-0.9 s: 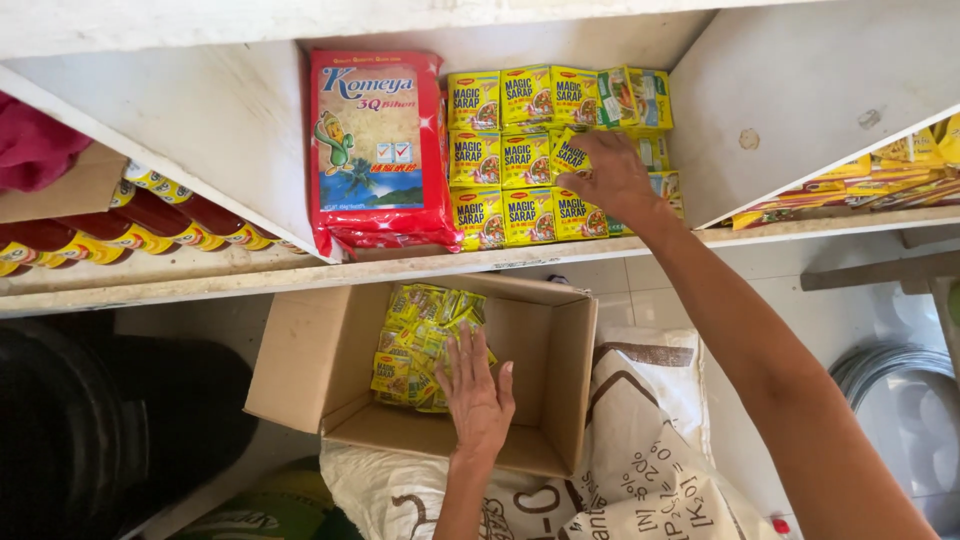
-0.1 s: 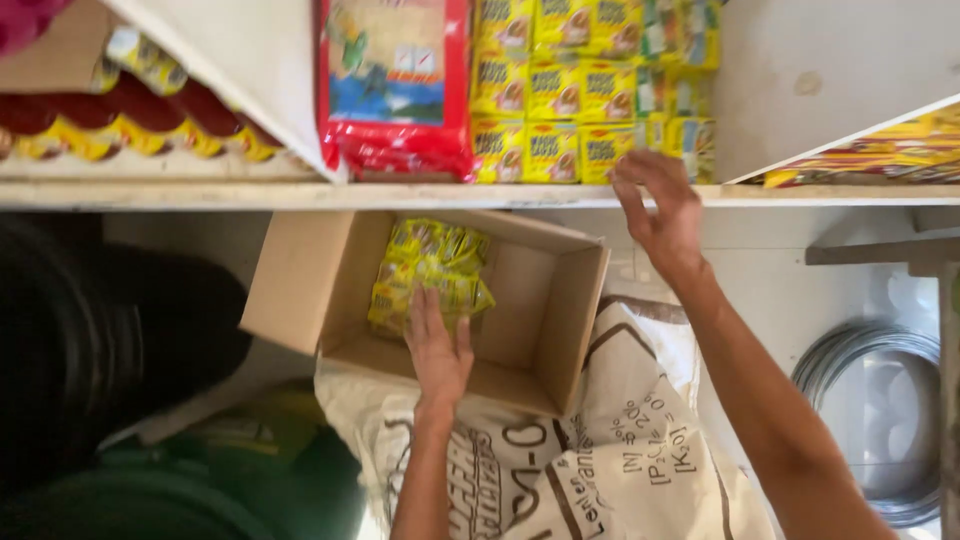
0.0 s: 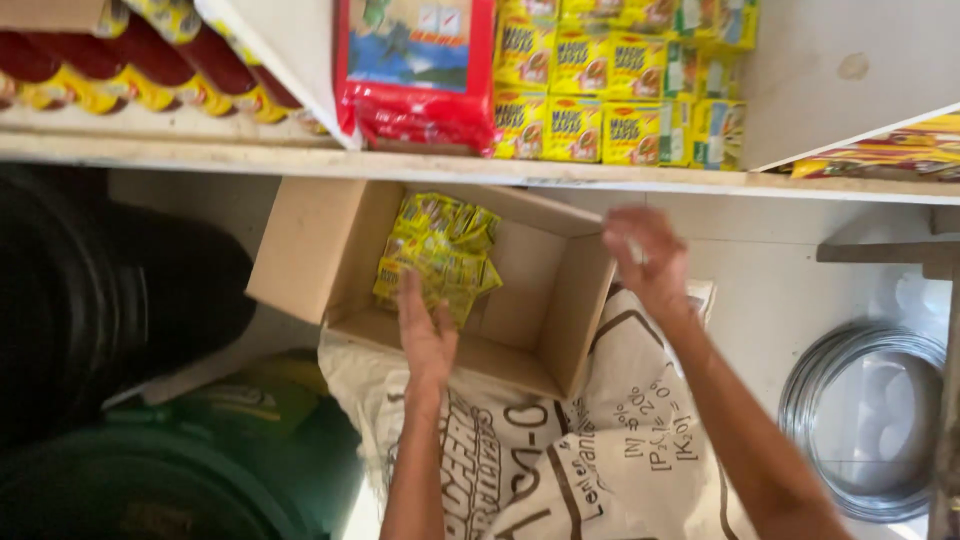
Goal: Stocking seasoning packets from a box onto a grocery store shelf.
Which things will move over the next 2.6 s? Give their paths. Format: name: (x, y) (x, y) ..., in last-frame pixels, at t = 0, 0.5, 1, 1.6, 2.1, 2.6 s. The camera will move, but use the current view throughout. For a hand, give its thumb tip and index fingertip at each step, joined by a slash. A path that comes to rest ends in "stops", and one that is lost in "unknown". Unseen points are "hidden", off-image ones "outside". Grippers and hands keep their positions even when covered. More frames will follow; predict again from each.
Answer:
yellow Magic Sarap seasoning packet: (393, 279) (393, 279) (386, 276) (398, 266) (439, 263) (493, 288)
left hand: (442, 301)/(412, 270) (429, 283)/(400, 263) (414, 269)/(393, 273) (408, 271)/(407, 269) (450, 274)/(437, 269) (487, 289)/(485, 289)
right hand: (613, 234)/(614, 224) (522, 327)/(527, 324) (515, 326)/(518, 316) (485, 320)/(484, 308) (483, 292)/(485, 279) (502, 287)/(498, 276)

